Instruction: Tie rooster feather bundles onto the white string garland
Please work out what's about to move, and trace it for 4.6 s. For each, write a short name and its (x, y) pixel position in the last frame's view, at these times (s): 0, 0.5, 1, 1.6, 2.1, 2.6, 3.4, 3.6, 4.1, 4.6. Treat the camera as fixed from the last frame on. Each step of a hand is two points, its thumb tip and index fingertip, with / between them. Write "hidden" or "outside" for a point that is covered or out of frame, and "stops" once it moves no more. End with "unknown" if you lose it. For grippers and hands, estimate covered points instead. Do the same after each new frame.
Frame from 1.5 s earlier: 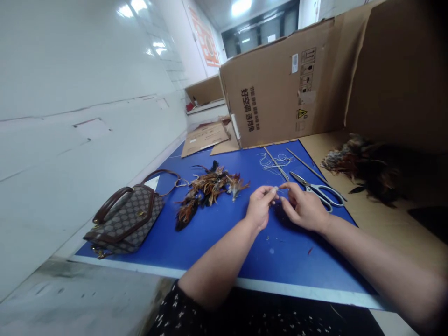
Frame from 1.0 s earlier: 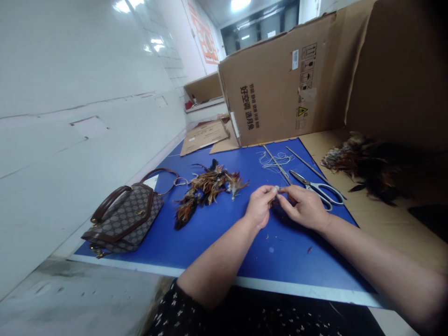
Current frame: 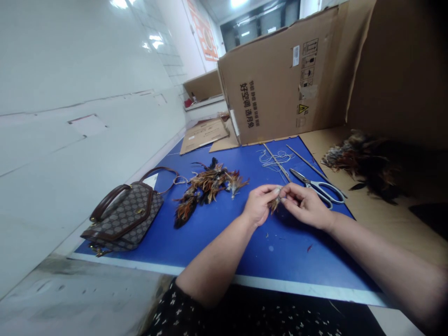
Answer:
small brown rooster feather bundle: (277, 202) (275, 199) (275, 199) (276, 200) (279, 202) (282, 209) (278, 216) (278, 226) (278, 215) (276, 207)
left hand: (282, 191)/(280, 188) (278, 188)/(275, 184) (278, 187)/(273, 183) (277, 186)/(274, 186) (280, 187)/(276, 188) (284, 194)/(282, 192) (290, 204)/(283, 207) (295, 215)/(287, 217) (291, 201)/(284, 207) (285, 194)/(281, 198)
right hand: (281, 202)/(284, 201) (282, 193)/(280, 191) (280, 196)/(282, 200) (281, 195)/(282, 196) (283, 191)/(285, 195) (284, 191)/(287, 195) (291, 193)/(289, 192) (287, 198)/(285, 197) (288, 189)/(285, 187) (284, 194)/(282, 192)

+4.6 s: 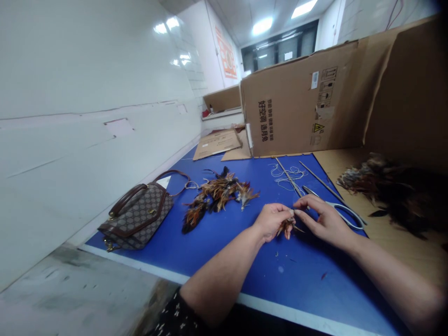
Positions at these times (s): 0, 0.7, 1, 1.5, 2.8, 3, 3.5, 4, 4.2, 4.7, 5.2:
left hand: (299, 212)/(293, 216) (298, 211)/(292, 214) (298, 210)/(292, 214) (297, 211)/(292, 214) (295, 208)/(291, 212) (296, 209)/(291, 213) (295, 209)/(291, 212) stops

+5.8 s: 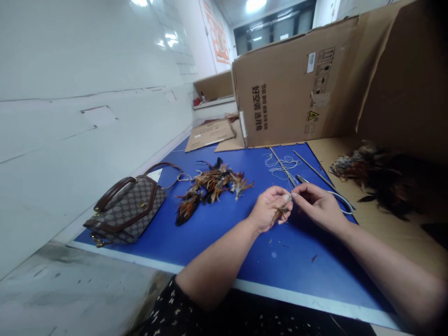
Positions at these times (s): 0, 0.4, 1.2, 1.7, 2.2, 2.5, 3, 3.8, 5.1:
left hand: (289, 195)/(287, 194) (291, 195)/(287, 194) (292, 197)/(285, 195) (286, 193)/(281, 193) (285, 193)/(279, 193) (286, 194)/(281, 193) (286, 195)/(279, 195) stops
right hand: (293, 195)/(294, 195) (291, 197)/(292, 198) (292, 202)/(294, 205) (293, 204)/(292, 202) (295, 201)/(297, 201) (295, 203)/(297, 206) (295, 204)/(298, 209) (298, 203)/(301, 208) (295, 206)/(297, 210)

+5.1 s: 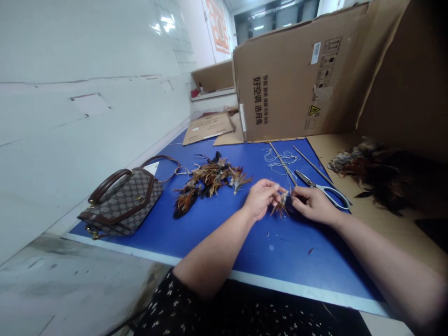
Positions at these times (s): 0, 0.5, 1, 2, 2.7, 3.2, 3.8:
small brown rooster feather bundle: (281, 203) (279, 209) (280, 214) (286, 214) (285, 208) (283, 206) (282, 205)
left hand: (282, 185)/(276, 188) (286, 191)/(279, 191) (288, 201)/(285, 200) (288, 204)/(283, 203) (285, 200)/(281, 199) (281, 200)/(278, 198) (283, 198)/(275, 197)

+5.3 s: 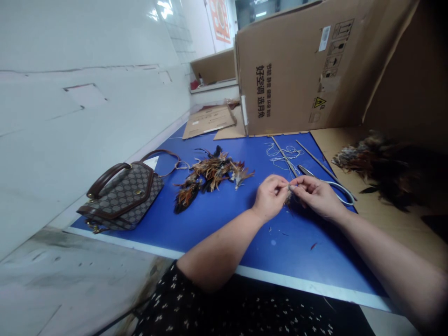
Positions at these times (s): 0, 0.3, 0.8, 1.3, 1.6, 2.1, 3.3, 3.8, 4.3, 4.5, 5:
small brown rooster feather bundle: (288, 196) (289, 197) (289, 199) (290, 200) (292, 202) (291, 203) (291, 205) (291, 206) (288, 204) (289, 205) (290, 207)
right hand: (290, 188)/(290, 187) (291, 191)/(290, 188) (293, 192)/(293, 193) (294, 192)/(296, 193) (294, 192)/(296, 193) (294, 193)/(295, 193) (295, 191)/(295, 194) (293, 191)/(289, 190) (291, 196)/(289, 195) (289, 198)/(290, 200) (288, 199)/(293, 202)

